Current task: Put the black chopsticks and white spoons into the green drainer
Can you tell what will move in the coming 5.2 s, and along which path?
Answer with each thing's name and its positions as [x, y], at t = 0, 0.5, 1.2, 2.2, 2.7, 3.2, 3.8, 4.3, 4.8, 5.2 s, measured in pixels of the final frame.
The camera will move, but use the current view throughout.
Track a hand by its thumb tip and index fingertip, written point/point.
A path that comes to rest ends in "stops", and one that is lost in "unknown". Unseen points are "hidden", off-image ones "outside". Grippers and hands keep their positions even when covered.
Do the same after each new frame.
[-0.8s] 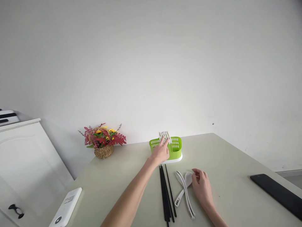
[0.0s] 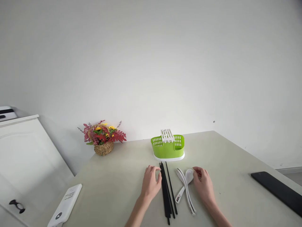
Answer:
pair of black chopsticks: [164, 192] [164, 192] [157, 194] [143, 185] [146, 177] [148, 168] [150, 169] [153, 169] [154, 171] [154, 160]
left hand: [159, 172]/[161, 171] [163, 195]/[161, 199] [156, 197]/[154, 201] [139, 188]/[141, 191] [143, 180]/[145, 181] [150, 171]/[150, 172] [152, 175]/[152, 174] [152, 176]/[153, 175] [154, 177]/[157, 176] [151, 178]/[154, 180]
right hand: [194, 172]/[193, 170] [195, 175]/[194, 173] [195, 177]/[195, 175] [195, 177]/[195, 175] [195, 177]/[195, 174] [195, 177]/[195, 174] [195, 177]/[195, 174] [183, 172]/[182, 169] [149, 158]/[151, 166] [150, 146]/[153, 154]

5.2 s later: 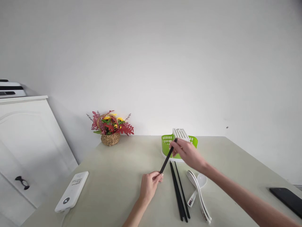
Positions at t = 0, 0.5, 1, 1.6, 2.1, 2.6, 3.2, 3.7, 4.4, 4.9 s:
pair of black chopsticks: [168, 156] [175, 125] [171, 133] stops
pair of black chopsticks: [181, 190] [181, 190] [181, 190] [181, 190] [183, 189] [182, 191] [182, 191] [179, 189] [163, 162] [161, 156]
left hand: [163, 174]/[164, 177] [151, 156]/[152, 160] [154, 157]/[154, 162] [156, 158]/[155, 167] [157, 161]/[156, 170] [157, 162]/[156, 171] [157, 162]/[157, 172] [158, 164]/[156, 173] [159, 161]/[168, 168] [161, 162]/[165, 165]
right hand: [171, 141]/[172, 150] [177, 112]/[177, 120] [170, 123]/[172, 128] [177, 152]/[176, 155] [176, 171]/[181, 175] [173, 172]/[175, 169] [172, 172]/[174, 168] [171, 169]/[174, 166] [161, 143]/[164, 147] [158, 142]/[160, 145]

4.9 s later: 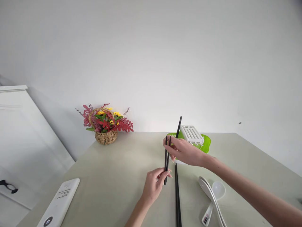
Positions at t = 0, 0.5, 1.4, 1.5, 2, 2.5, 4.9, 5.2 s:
pair of black chopsticks: [167, 161] [171, 160] [172, 162] [172, 162] [182, 137] [178, 128] [178, 131] [178, 131]
pair of black chopsticks: [177, 195] [177, 195] [177, 195] [177, 195] [177, 195] [177, 195] [171, 194] [170, 194]
left hand: [168, 170]/[172, 172] [170, 175]/[173, 174] [172, 178]/[174, 180] [171, 178]/[174, 180] [170, 174]/[171, 180] [171, 176]/[172, 184] [161, 164]/[163, 170] [160, 164]/[162, 171]
right hand: [165, 146]/[168, 150] [171, 145]/[175, 153] [174, 149]/[177, 156] [175, 148]/[176, 155] [200, 112]/[201, 120] [184, 111]/[184, 114] [164, 180]/[166, 174] [164, 179]/[166, 173]

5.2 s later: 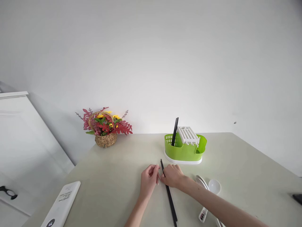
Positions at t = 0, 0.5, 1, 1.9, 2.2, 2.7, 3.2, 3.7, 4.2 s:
pair of black chopsticks: [168, 192] [170, 193] [172, 196] [172, 194] [169, 195] [167, 193] [161, 184] [171, 177] [176, 178]
left hand: [159, 165]/[160, 171] [158, 165]/[160, 171] [160, 166]/[161, 172] [158, 165]/[161, 170] [158, 165]/[163, 169] [159, 166]/[163, 171] [156, 161]/[157, 168] [171, 166]/[171, 167] [179, 172]/[178, 173]
right hand: [163, 179]/[164, 173] [163, 180]/[166, 175] [167, 177]/[169, 182] [169, 177]/[172, 183] [165, 180]/[168, 184] [161, 176]/[167, 182] [160, 181]/[167, 186] [169, 185]/[177, 192] [172, 185]/[183, 194]

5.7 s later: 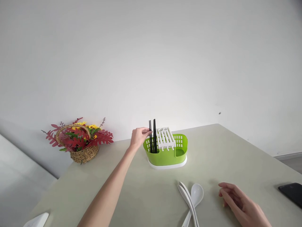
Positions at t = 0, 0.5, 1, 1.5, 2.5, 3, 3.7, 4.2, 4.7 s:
white spoon: [189, 204] [189, 204] [189, 204] [195, 218] [194, 220] [156, 169] [150, 145] [155, 150] [154, 150]
left hand: [154, 132]/[151, 131] [131, 143]/[131, 145] [184, 192]/[178, 187] [189, 196]/[180, 192] [175, 193]/[177, 196] [131, 163]/[133, 160] [140, 145]/[142, 142] [153, 154]/[156, 152] [156, 174]/[154, 171]

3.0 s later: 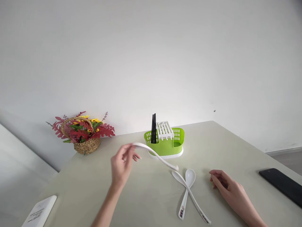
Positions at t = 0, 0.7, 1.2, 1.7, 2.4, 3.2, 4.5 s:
white spoon: [156, 154] [150, 136] [155, 141] stops
white spoon: [190, 192] [190, 192] [190, 192] [190, 192] [187, 191] [140, 129] [148, 140]
left hand: [135, 147]/[135, 146] [142, 134]/[143, 132] [153, 143]/[156, 142] [156, 160]/[153, 158] [173, 174]/[175, 175] [126, 132]/[130, 127] [139, 149]/[149, 136]

